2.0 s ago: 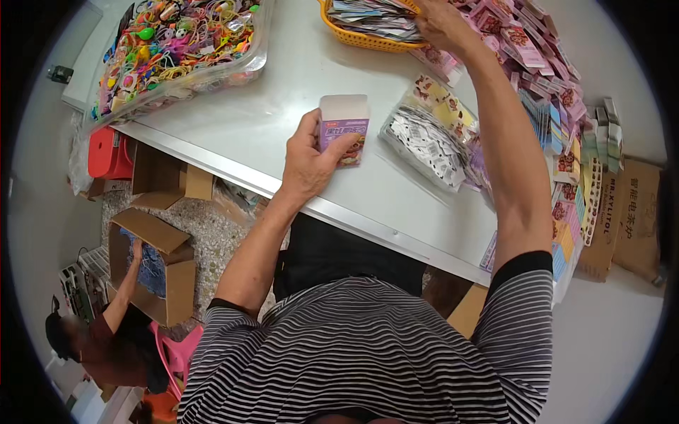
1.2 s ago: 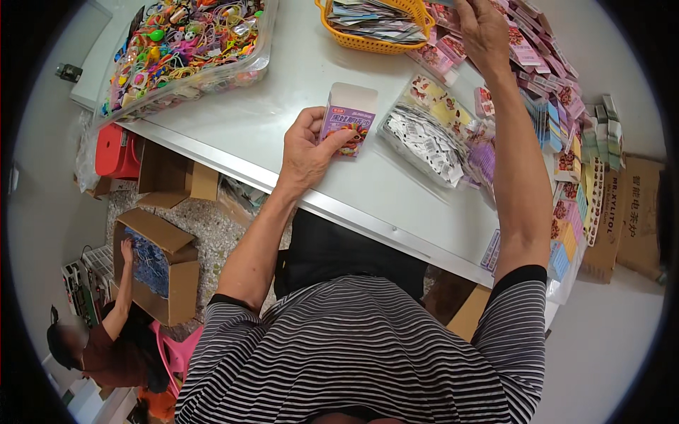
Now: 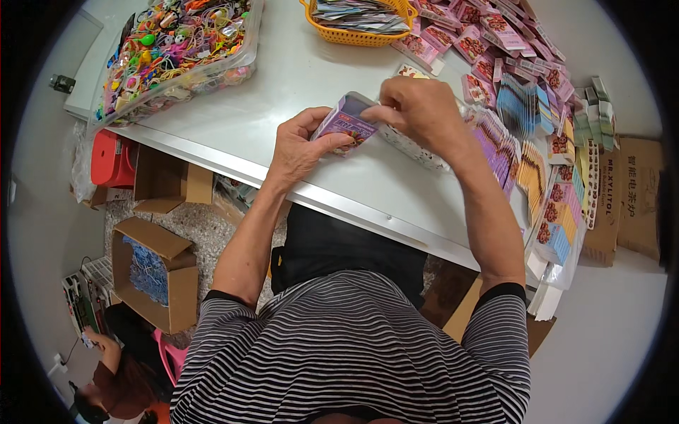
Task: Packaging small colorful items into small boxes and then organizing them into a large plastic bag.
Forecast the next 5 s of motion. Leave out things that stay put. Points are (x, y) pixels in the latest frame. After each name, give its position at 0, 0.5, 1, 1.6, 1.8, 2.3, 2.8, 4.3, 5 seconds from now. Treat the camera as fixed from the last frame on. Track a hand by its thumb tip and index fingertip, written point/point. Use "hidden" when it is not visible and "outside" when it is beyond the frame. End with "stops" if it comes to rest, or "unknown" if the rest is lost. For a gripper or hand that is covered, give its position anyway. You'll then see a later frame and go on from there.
small yellow sticker: hidden (451, 99) (441, 93) (363, 111) hidden hidden hidden hidden hidden
yellow toy with cord loop: hidden hidden hidden hidden hidden hidden hidden outside (336, 81)
right hand: (373, 107)/(391, 102) (449, 106)/(445, 91) (447, 93)/(449, 92) (375, 112)/(372, 108) (366, 109)/(365, 102) (229, 15)/(218, 12) (216, 17)/(216, 19) outside (354, 83)/(357, 86)

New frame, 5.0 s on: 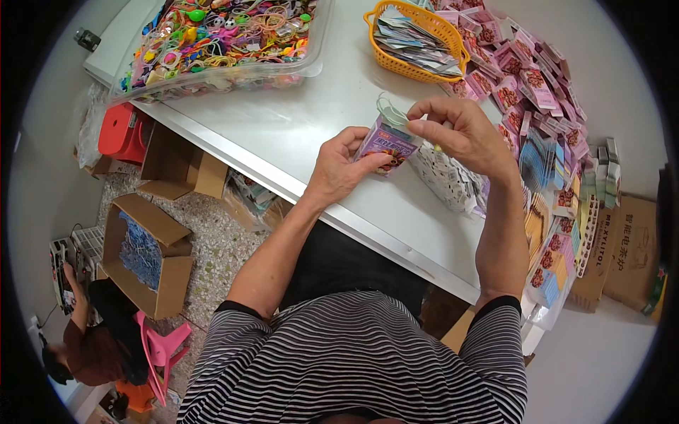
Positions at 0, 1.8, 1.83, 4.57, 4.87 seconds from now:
yellow toy with cord loop: (394, 117) (395, 130) (398, 131) hidden hidden
right hand: (413, 125)/(411, 126) (407, 135)/(404, 122) (408, 135)/(405, 122) (488, 159)/(485, 152) (488, 158)/(486, 150)

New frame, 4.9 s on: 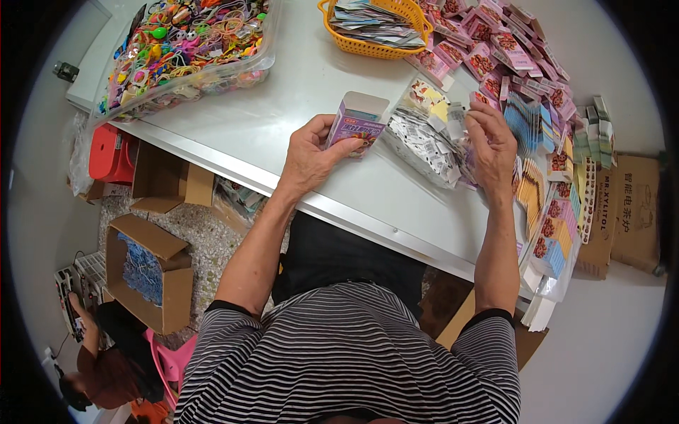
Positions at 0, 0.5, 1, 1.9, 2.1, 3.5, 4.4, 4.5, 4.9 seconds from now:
purple printed small box: (355, 128) (352, 129) (355, 130) (368, 170) (368, 178) (364, 174) (387, 191) (428, 211) (523, 259)
left hand: (357, 140)/(352, 123) (356, 140)/(351, 123) (358, 143)/(353, 124) (358, 187)/(358, 167) (355, 192)/(359, 168) (343, 183)/(355, 167) (351, 186)/(354, 169) (398, 200)/(402, 181) (446, 253)/(450, 234)
right hand: (465, 124)/(462, 117) (470, 126)/(465, 119) (465, 119)/(460, 112) (394, 177)/(385, 163) (385, 180)/(376, 166) (375, 185)/(372, 171) (369, 219)/(406, 182) (404, 232)/(439, 207) (509, 265)/(526, 262)

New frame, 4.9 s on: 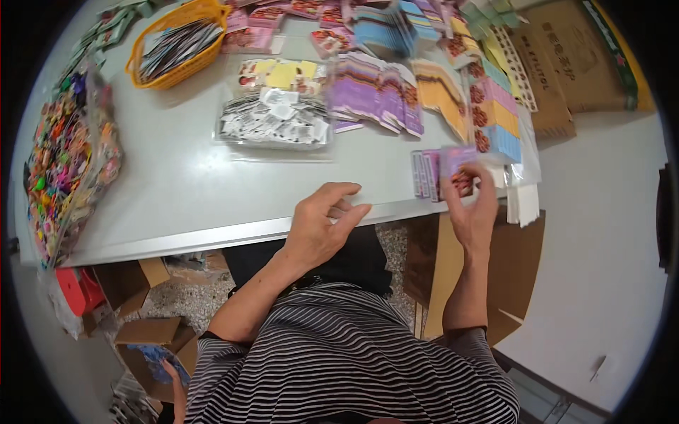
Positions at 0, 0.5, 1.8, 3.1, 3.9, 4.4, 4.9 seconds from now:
purple printed small box: hidden hidden (361, 215) (311, 254) (320, 282) (321, 284) (311, 241)
left hand: (363, 210)/(358, 188) (202, 151)/(204, 148) (320, 206)/(279, 149) (292, 252)/(284, 226) (311, 269)/(310, 252) (313, 275)/(314, 263) (272, 271)/(254, 246)
right hand: (450, 183)/(469, 170) (439, 102)/(445, 89) (347, 204)/(348, 188) (323, 247)/(324, 218) (335, 270)/(328, 258) (336, 268)/(327, 262) (334, 260)/(336, 254)

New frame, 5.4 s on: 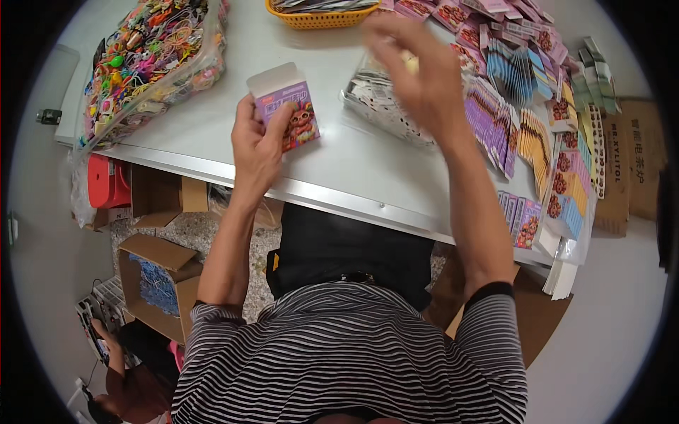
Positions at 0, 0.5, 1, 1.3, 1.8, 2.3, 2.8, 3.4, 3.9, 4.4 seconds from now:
purple printed small box: (289, 111) (300, 111) (305, 109) (305, 104) (302, 105) (322, 125) (317, 122) (322, 117) stops
blue card packet: hidden hidden hidden outside outside (337, 62) (319, 98) hidden hidden hidden
left hand: (284, 107)/(283, 94) (298, 102)/(281, 86) (307, 103)/(287, 85) (319, 112)/(294, 91) (317, 111)/(298, 93) (327, 139)/(319, 102) (323, 135)/(314, 102) (327, 129)/(318, 99) stops
right hand: (368, 49)/(368, 38) outside outside outside outside (354, 21)/(368, 37) (343, 65)/(354, 56) (428, 70)/(420, 51) (434, 67)/(427, 51) (432, 62)/(438, 60)

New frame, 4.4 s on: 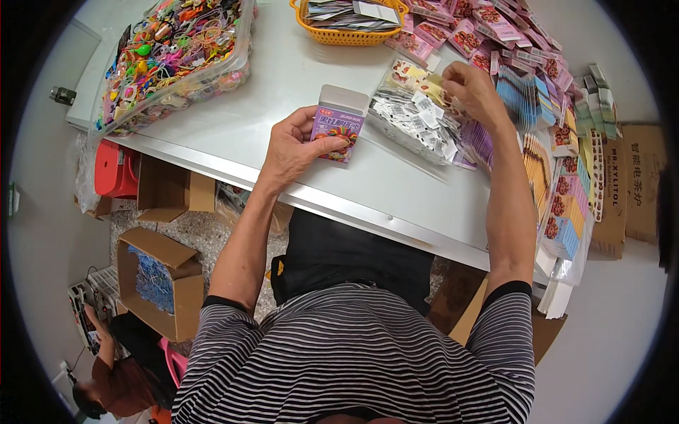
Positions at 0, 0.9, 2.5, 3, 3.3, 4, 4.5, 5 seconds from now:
purple printed small box: (337, 130) (344, 131) (343, 129) (346, 131) (342, 131) (345, 131) stops
small white sachet: hidden hidden (460, 104) (378, 108) hidden hidden hidden hidden
left hand: (343, 140)/(335, 111) (347, 145)/(341, 114) (347, 144)/(340, 114) (349, 146)/(343, 117) (347, 146)/(344, 117) (355, 150)/(353, 124) stops
right hand: (443, 85)/(449, 84) (395, 92)/(398, 89) (466, 97)/(475, 105) (395, 106)/(393, 102) (372, 114)/(370, 106) (214, 31)/(215, 30) (195, 53)/(194, 49) (186, 41)/(183, 39)

